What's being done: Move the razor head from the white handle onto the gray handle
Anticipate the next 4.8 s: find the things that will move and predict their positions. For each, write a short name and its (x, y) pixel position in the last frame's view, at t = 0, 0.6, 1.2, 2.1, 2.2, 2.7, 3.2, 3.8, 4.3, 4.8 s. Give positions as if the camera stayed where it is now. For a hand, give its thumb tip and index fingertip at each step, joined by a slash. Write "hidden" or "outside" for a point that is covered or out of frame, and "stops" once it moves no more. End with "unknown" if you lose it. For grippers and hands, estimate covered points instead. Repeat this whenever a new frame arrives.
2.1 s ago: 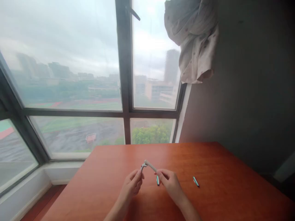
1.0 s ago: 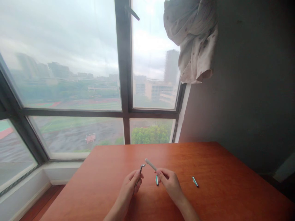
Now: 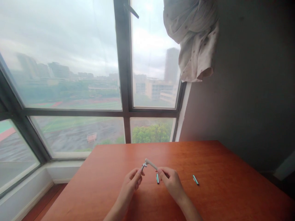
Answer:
right hand: (158, 169)/(155, 175) (159, 168)/(157, 177) (161, 169)/(160, 178) (163, 170)/(164, 181) (162, 171)/(165, 183) (163, 170)/(165, 181) (162, 170)/(164, 182) (162, 170)/(164, 182) (160, 171)/(158, 175) (162, 168)/(160, 170)

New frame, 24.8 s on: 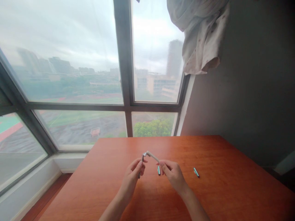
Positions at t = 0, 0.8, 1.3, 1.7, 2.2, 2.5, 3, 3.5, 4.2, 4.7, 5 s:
right hand: (161, 162)/(156, 167) (161, 161)/(157, 166) (161, 163)/(161, 173) (161, 162)/(160, 172) (160, 162)/(159, 172) (160, 162)/(160, 173) (161, 161)/(160, 172) (161, 162)/(159, 171) (162, 160)/(159, 166) stops

